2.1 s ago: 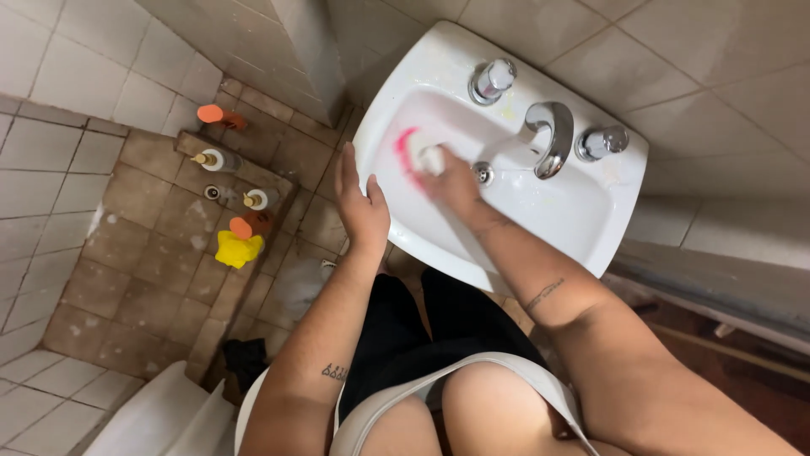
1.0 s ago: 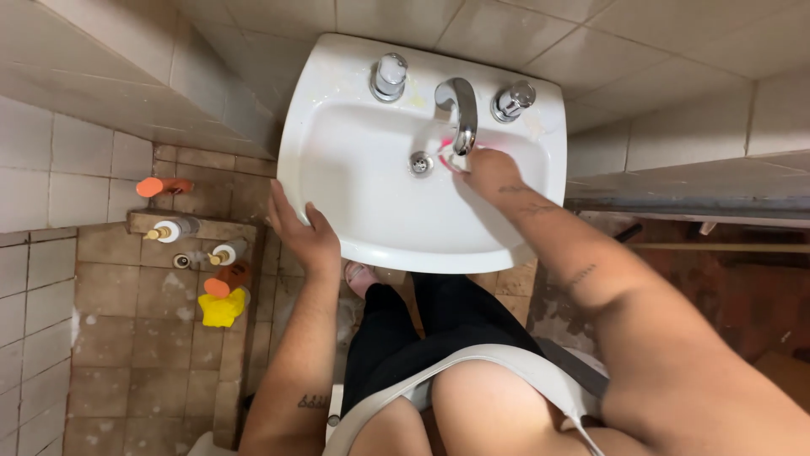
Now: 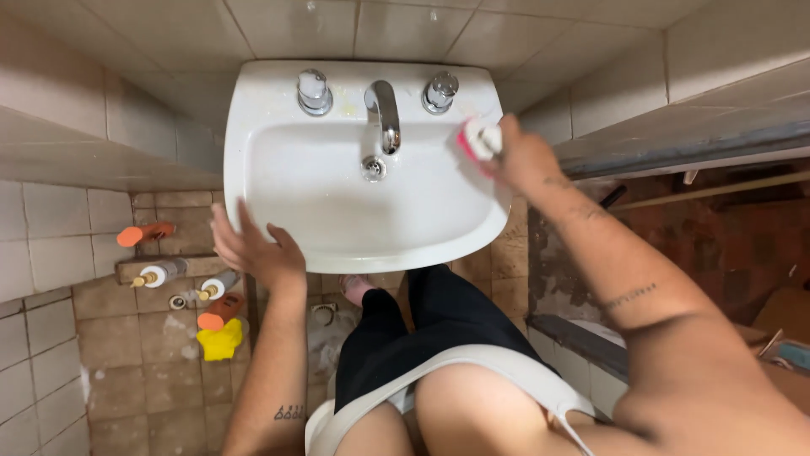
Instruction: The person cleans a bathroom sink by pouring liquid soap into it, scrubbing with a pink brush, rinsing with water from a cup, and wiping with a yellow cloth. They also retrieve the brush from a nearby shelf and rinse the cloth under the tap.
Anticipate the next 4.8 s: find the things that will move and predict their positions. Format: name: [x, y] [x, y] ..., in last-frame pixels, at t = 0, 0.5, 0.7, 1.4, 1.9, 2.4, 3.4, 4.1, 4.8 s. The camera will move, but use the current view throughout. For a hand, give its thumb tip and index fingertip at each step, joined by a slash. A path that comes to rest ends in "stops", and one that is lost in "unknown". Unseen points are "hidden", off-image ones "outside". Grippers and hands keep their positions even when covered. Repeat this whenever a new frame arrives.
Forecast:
white scrub brush with pink bristles: [478, 142] [478, 103] [483, 116] [357, 64] [219, 86] [204, 154] [318, 161] [338, 117] [393, 155]
left hand: [267, 225]/[237, 199] [327, 239]/[330, 234] [327, 238]/[329, 234] [326, 245]/[329, 234] [330, 244]/[328, 236] [329, 245]/[323, 241] [329, 244]/[325, 240] [332, 251]/[329, 247] [328, 247]/[328, 235]
right hand: [481, 166]/[502, 140] [479, 119]/[489, 90] [485, 133]/[493, 99] [355, 61]/[358, 36] [213, 89]/[223, 67] [222, 177]/[225, 151] [312, 169]/[322, 162] [348, 97]/[344, 105] [381, 193]/[389, 182]

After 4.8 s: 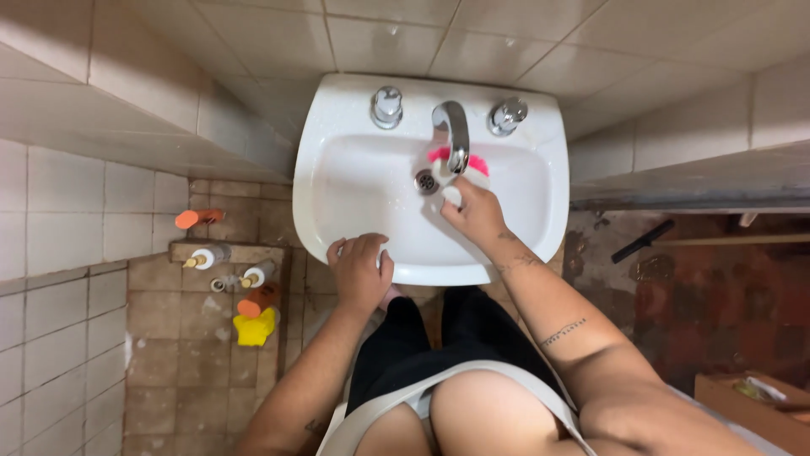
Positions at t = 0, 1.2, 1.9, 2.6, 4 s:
white scrub brush with pink bristles: [457, 170] [399, 82] [326, 98] [281, 108] [335, 150]
left hand: [384, 252]/[386, 241] [385, 258]/[387, 248] [379, 255]/[380, 249] [363, 232]/[334, 210] [325, 158]/[319, 155]
right hand: [441, 205]/[450, 195] [416, 91]/[408, 75] [321, 98]/[314, 80] [294, 140]/[280, 107] [449, 244]/[444, 229]

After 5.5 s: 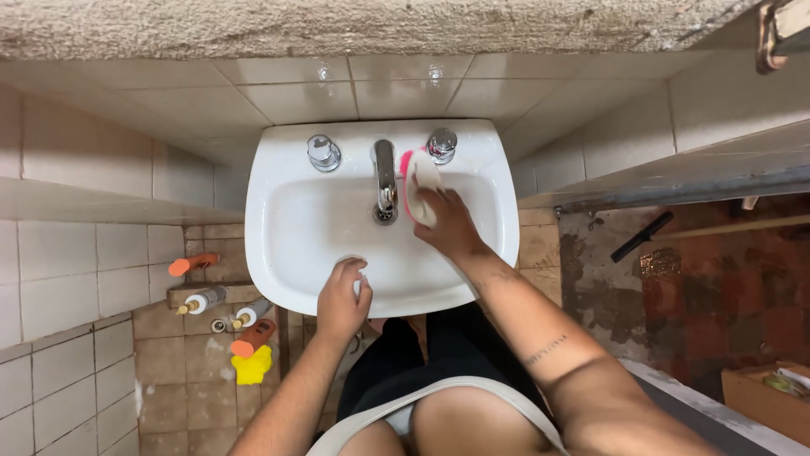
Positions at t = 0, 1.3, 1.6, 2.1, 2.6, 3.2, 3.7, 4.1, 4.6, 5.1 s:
white scrub brush with pink bristles: [419, 185] [489, 164] [477, 225] [443, 219] [402, 245] [376, 203] [358, 198] [434, 234] [397, 195] [431, 194]
left hand: [363, 282]/[367, 266] [366, 279]/[367, 275] [362, 280]/[367, 277] [359, 278]/[361, 276] [353, 276]/[355, 274] [350, 282]/[351, 282] [358, 286]/[358, 288] [362, 285]/[362, 287] stops
right hand: [416, 223]/[418, 196] [471, 198]/[488, 163] [474, 257]/[476, 234] [462, 215]/[452, 212] [409, 264]/[398, 230] [361, 213]/[376, 199] [363, 222]/[354, 215] [411, 270]/[417, 254] [370, 224]/[390, 225] [400, 206]/[413, 209]

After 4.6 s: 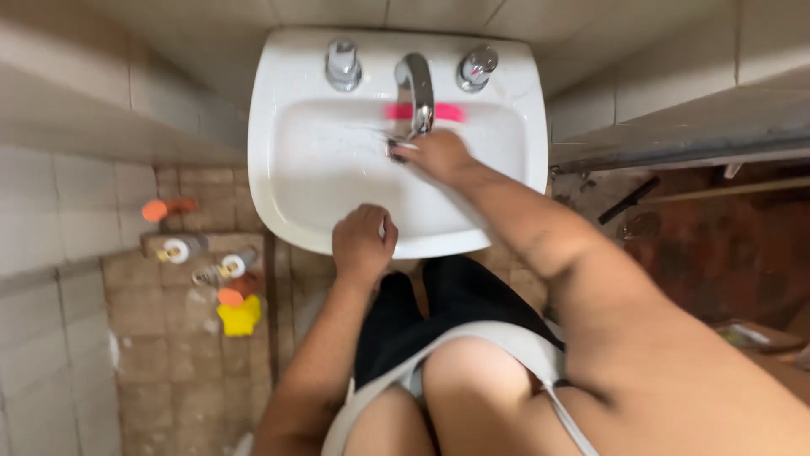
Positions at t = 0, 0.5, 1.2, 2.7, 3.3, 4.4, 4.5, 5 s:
white scrub brush with pink bristles: [423, 120] [459, 124] [569, 109] [462, 173] [367, 149] [458, 124] [411, 126] [418, 145]
left hand: [386, 218]/[384, 221] [386, 219]/[386, 220] [381, 227]/[384, 226] [398, 271]/[358, 259] [333, 292]/[318, 279] [295, 262]/[272, 238] [297, 264]/[278, 240] [304, 247]/[298, 225]
right hand: [392, 150]/[409, 156] [424, 134]/[434, 141] [528, 143]/[540, 109] [449, 173]/[445, 150] [363, 137]/[366, 134] [440, 156]/[440, 143] [412, 160]/[414, 146] [400, 183]/[399, 169]

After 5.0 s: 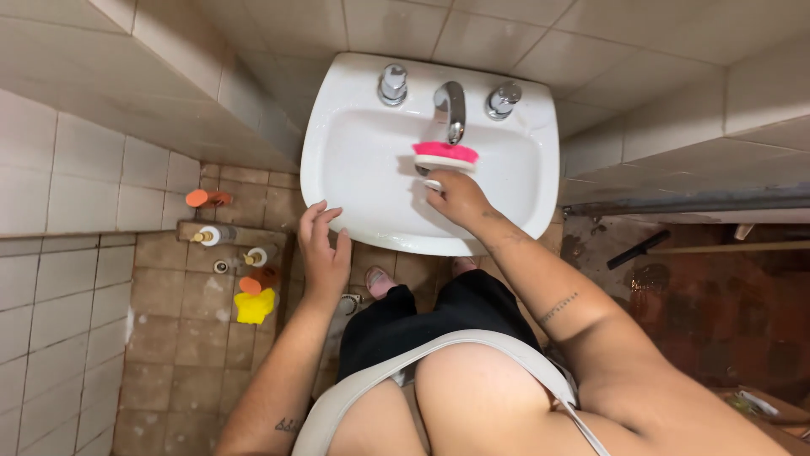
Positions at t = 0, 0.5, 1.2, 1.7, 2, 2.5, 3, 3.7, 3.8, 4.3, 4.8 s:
white scrub brush with pink bristles: [444, 160] [453, 183] [638, 210] [746, 315] [763, 360] [723, 392] [710, 375] [708, 367] [708, 367] [708, 367] hidden
left hand: [342, 232]/[340, 213] [443, 148]/[453, 141] [611, 252]/[617, 245] [744, 275]/[738, 270] [758, 258]/[757, 260] outside [804, 329]/[795, 332] [768, 316]/[755, 314] [772, 310]/[757, 309] [710, 272]/[718, 262] [572, 303]/[562, 294]
right hand: [425, 192]/[426, 181] [471, 194]/[475, 189] [736, 233]/[735, 236] outside outside [771, 407]/[778, 412] [754, 387]/[757, 393] [716, 386]/[702, 386] [720, 377]/[710, 376] [772, 295]/[777, 278] [704, 247]/[691, 244]

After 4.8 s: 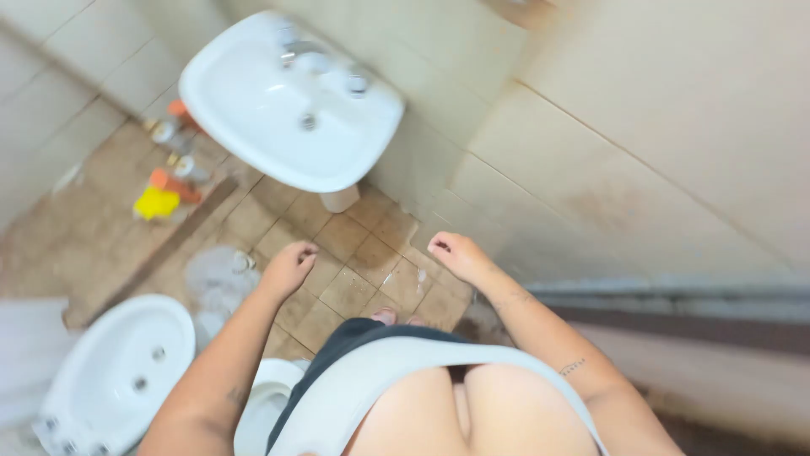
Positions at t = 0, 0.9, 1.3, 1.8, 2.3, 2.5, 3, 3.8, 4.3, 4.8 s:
yellow cloth: [156, 203] [156, 203] [156, 203] [156, 203] [156, 203] [156, 199] [151, 233] [69, 120] outside [34, 101]
translucent plastic cup with red rim: hidden hidden hidden hidden hidden hidden hidden [158, 83] [287, 84] [286, 73]
chrome tap knob: [357, 84] [323, 63] [348, 68] [365, 76] stops
left hand: [314, 255]/[317, 250] [159, 351]/[166, 349] [161, 289]/[167, 285] [155, 253]/[160, 253] [151, 208]/[145, 204] [161, 210]/[158, 205] [159, 241]/[158, 241] outside outside outside
right hand: [431, 249]/[429, 247] [336, 61]/[356, 72] [350, 71]/[372, 72] [150, 67]/[142, 61] [206, 235]/[211, 235] [220, 228]/[223, 229] [141, 236]/[130, 219] [157, 120]/[199, 70] [279, 109]/[312, 75] [335, 56]/[342, 48]

